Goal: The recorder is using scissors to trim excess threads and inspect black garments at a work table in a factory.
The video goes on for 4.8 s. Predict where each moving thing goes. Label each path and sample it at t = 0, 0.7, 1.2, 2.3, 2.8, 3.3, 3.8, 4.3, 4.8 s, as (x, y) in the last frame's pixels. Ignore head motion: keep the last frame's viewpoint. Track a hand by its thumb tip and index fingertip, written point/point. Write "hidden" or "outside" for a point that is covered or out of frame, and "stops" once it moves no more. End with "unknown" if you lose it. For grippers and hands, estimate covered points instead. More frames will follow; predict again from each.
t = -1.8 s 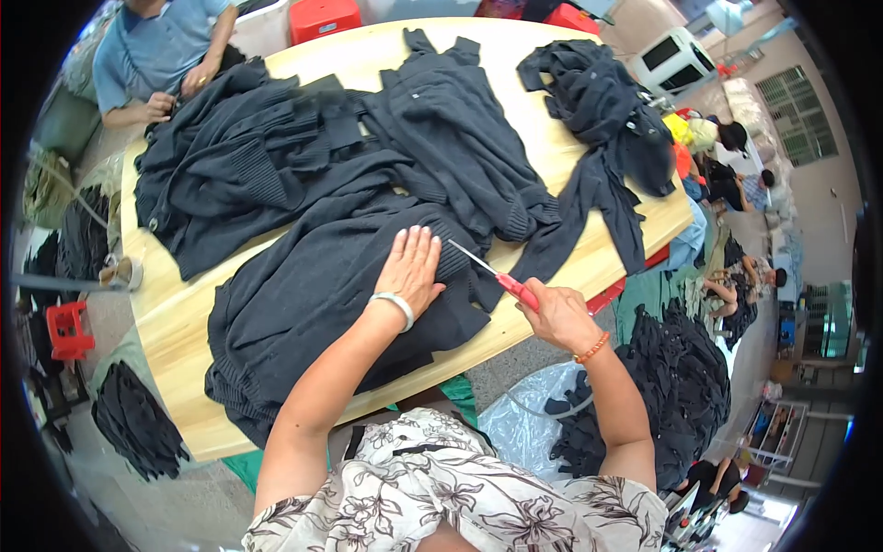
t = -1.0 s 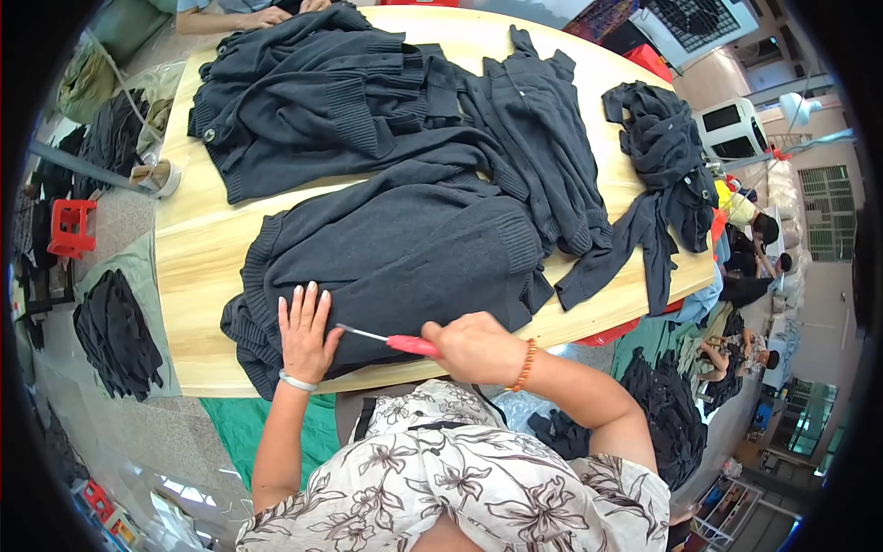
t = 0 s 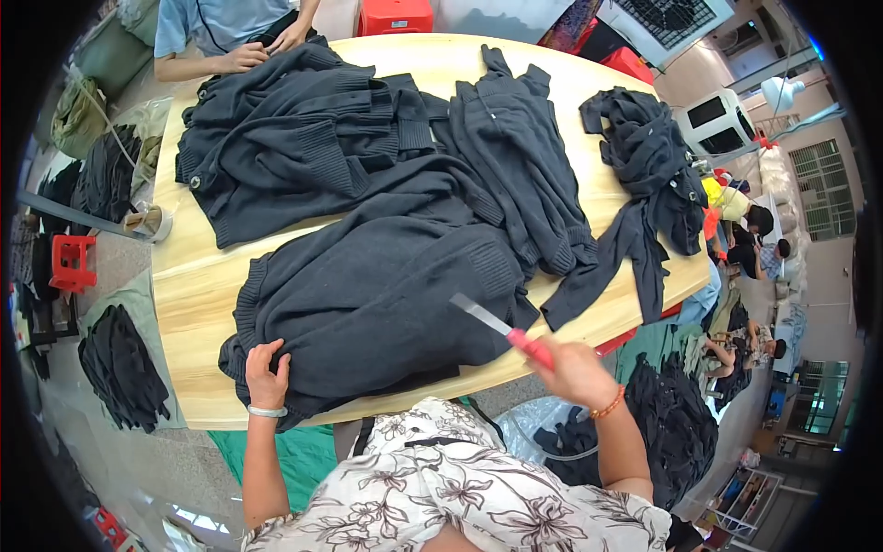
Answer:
red air blow gun: (531, 349) (376, 218) (371, 207) (521, 356) (390, 401) (415, 400) (422, 403) (452, 398) (451, 401)
black buttoned cardigan: (384, 297) (356, 299) (358, 315) (378, 311) (368, 313) (363, 313) (374, 307) (380, 309) (387, 308)
left hand: (284, 355)/(279, 343) (263, 284)/(259, 271) (337, 422)/(340, 415) (290, 380)/(281, 375) (293, 384)/(285, 373) (317, 380)/(304, 362) (333, 376)/(326, 370) (355, 371)/(344, 350) (363, 366)/(363, 360)
right hand: (528, 364)/(537, 350) (390, 230)/(394, 223) (378, 239)/(393, 217) (531, 353)/(540, 339) (405, 411)/(403, 397) (428, 406)/(415, 392) (438, 414)/(432, 397) (465, 407)/(454, 389) (462, 416)/(463, 402)

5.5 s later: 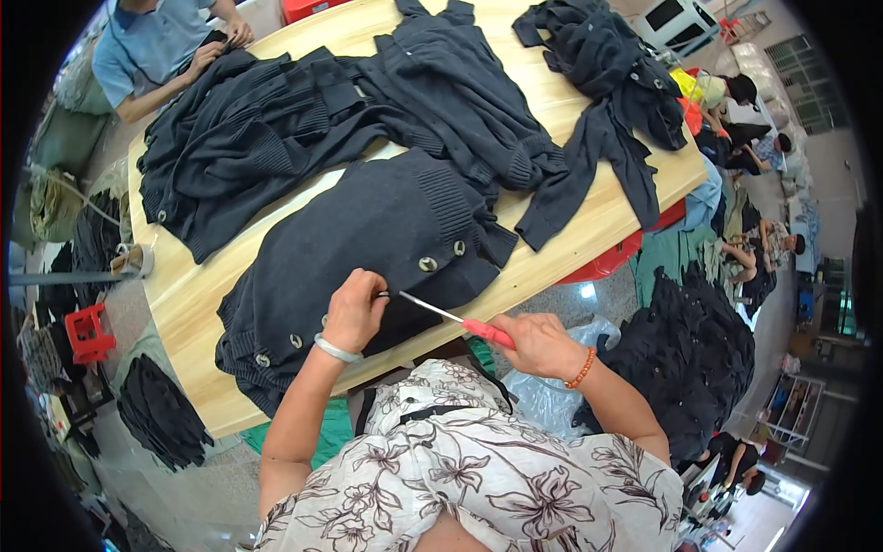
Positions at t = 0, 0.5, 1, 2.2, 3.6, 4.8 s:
red air blow gun: (487, 333) (506, 329) (495, 335) (520, 324) (481, 294) hidden
black buttoned cardigan: (362, 255) (374, 244) (372, 237) (373, 240) (342, 276) (241, 41)
left hand: (385, 300)/(383, 289) (425, 270)/(426, 259) (405, 276)/(409, 272) (448, 258)/(448, 256) (282, 333)/(270, 348) (87, 97)/(104, 84)
right hand: (496, 346)/(497, 330) (506, 342)/(505, 323) (500, 351)/(503, 340) (521, 333)/(524, 323) (481, 308)/(468, 294) (427, 34)/(421, 6)

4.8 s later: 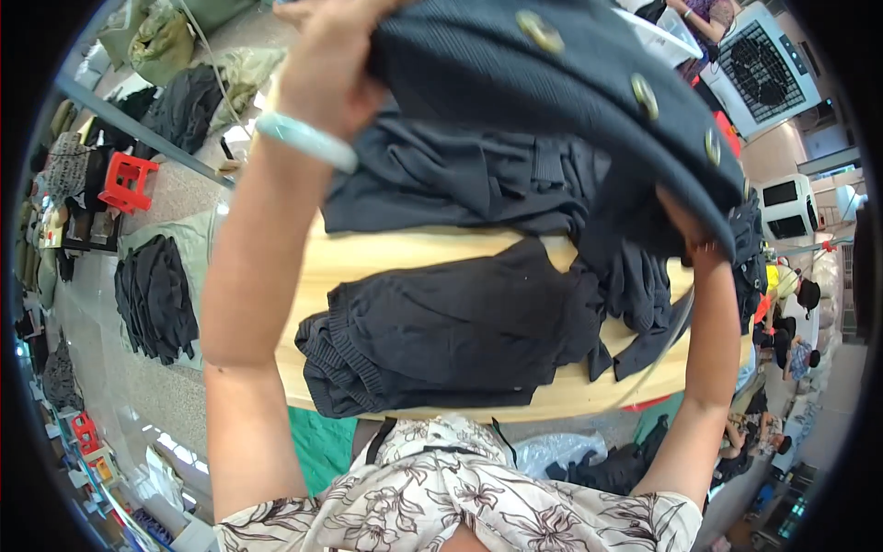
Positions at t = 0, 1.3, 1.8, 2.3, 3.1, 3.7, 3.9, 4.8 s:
red air blow gun: hidden (537, 256) (686, 335) (621, 338) (497, 399) (557, 413) (519, 390) (584, 240)
black buttoned cardigan: (579, 90) (428, 130) stops
black buttoned cardigan: (441, 328) (468, 337) (502, 382) (467, 327) (467, 327) (467, 327) (467, 327) (457, 326)
left hand: outside (341, 324)/(339, 315) (330, 410)/(330, 396) (468, 369)/(474, 349) (551, 357)/(569, 328) (446, 347)/(441, 320) (399, 345)/(394, 327) (333, 306)/(330, 299)
right hand: (673, 188)/(678, 156) (528, 285)/(546, 277) (659, 354)/(664, 348) (626, 350)/(637, 339) (528, 408)/(530, 395) (561, 428)/(564, 411) (530, 405)/(532, 389) (571, 260)/(583, 253)

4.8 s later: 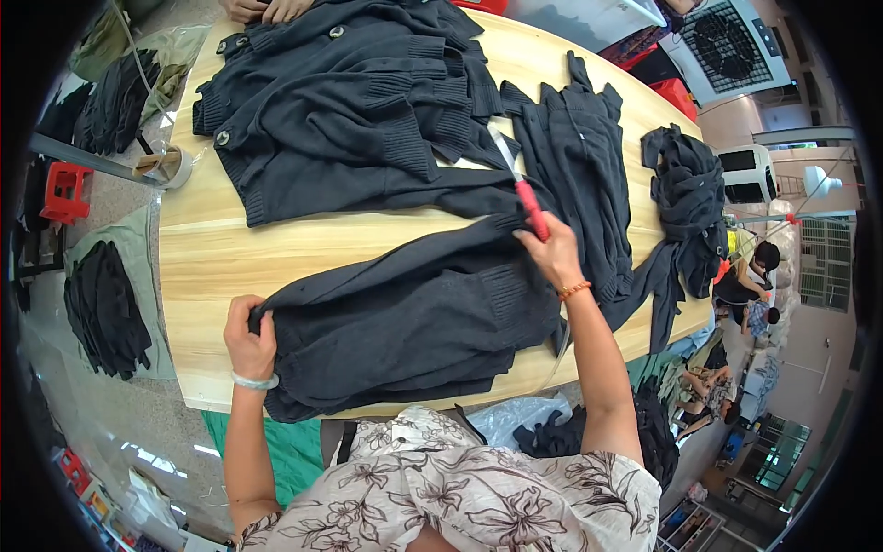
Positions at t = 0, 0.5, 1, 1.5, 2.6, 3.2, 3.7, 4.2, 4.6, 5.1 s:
red air blow gun: (531, 208) (592, 294) (568, 234) (593, 316) (464, 400) (469, 402) (461, 401) (463, 397) (462, 398) (372, 277)
black buttoned cardigan: (400, 315) (421, 325) (416, 336) (415, 331) (392, 336) (391, 335) (394, 328) (393, 326) (393, 332) (435, 307)
left hand: (265, 313)/(260, 306) (307, 399)/(311, 385) (278, 390)/(277, 371) (335, 398)/(328, 379) (329, 401)/(310, 382) (344, 366)/(325, 360) (336, 364)/(327, 357) (327, 367)/(325, 366) (327, 385)/(325, 382) (285, 365)/(286, 363)
right hand: (518, 231)/(530, 223) (577, 306)/(578, 293) (560, 269)/(565, 253) (594, 331)/(603, 318) (474, 406)/(462, 392) (475, 409)/(464, 396) (469, 407)/(456, 397) (473, 404)/(461, 392) (472, 406)/(459, 392) (425, 307)/(433, 274)

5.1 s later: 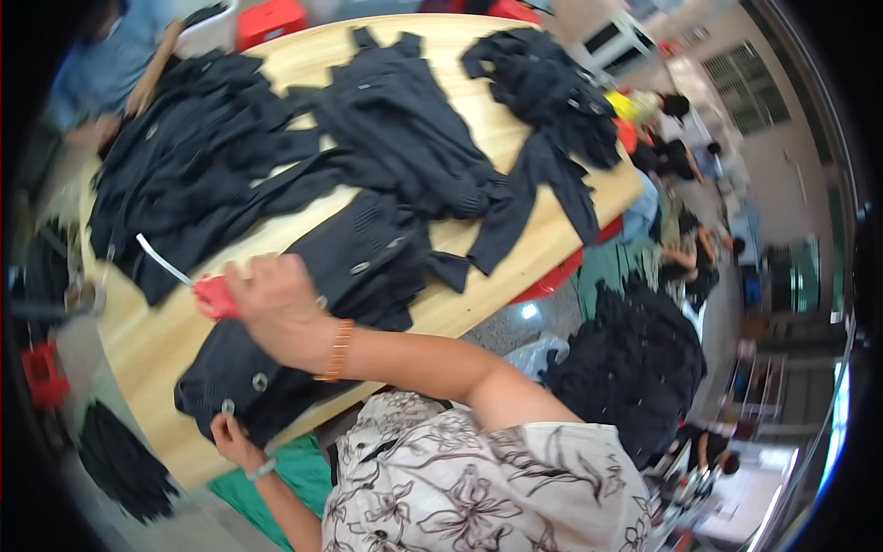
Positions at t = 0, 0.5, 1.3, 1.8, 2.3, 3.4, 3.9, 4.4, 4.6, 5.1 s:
red air blow gun: (217, 297) (240, 282) stops
black buttoned cardigan: (310, 304) (305, 297) (318, 306) (318, 306) (313, 300) (275, 339) (258, 341) stops
small thread snips: hidden hidden hidden hidden hidden (246, 353) (255, 347) (249, 389) (247, 400) (257, 381)
left hand: (227, 415)/(227, 413) (196, 408)/(194, 404) (194, 413)/(192, 401) (149, 422)/(138, 418) (189, 428)/(186, 423) (233, 391)/(231, 385) (230, 409)/(236, 408) (259, 415)/(231, 402) (254, 412)/(237, 397) (234, 402)/(232, 393)
right hand: (247, 297)/(234, 266) (286, 317)/(280, 289) (509, 341)/(509, 333) (542, 270)/(549, 266) (548, 291)/(546, 293) (243, 363)/(241, 346) (253, 368)/(248, 341) (256, 385)/(237, 382) (255, 402)/(235, 395) (249, 386)/(244, 380)

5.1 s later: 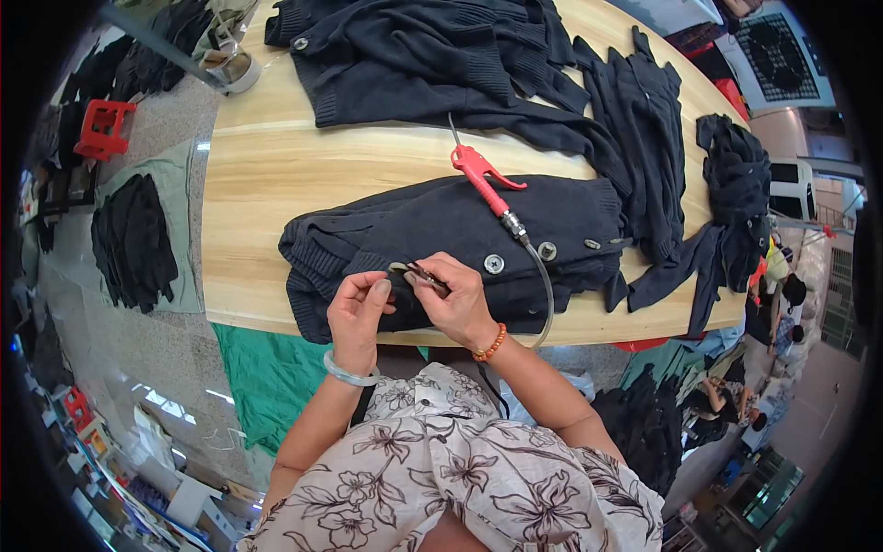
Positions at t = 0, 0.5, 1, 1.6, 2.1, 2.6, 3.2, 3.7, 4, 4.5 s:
small thread snips: (429, 279) (386, 298) (403, 288) (430, 282) (402, 322) (385, 315) (386, 299) (380, 292) (377, 290) (369, 284)
left hand: (385, 284)/(383, 271) (377, 280)/(381, 271) (379, 276)/(377, 273) (357, 286)/(360, 282) (352, 291)/(358, 291) (349, 295)/(353, 293) (353, 291)/(357, 291) stops
right hand: (415, 278)/(413, 268) (404, 295)/(398, 273) (407, 291)/(399, 270) (413, 282)/(407, 275) (403, 336)/(403, 314) (393, 333)/(402, 316) (398, 316)/(414, 307) (390, 307)/(408, 302) (402, 303)/(405, 300) (399, 295)/(400, 292)

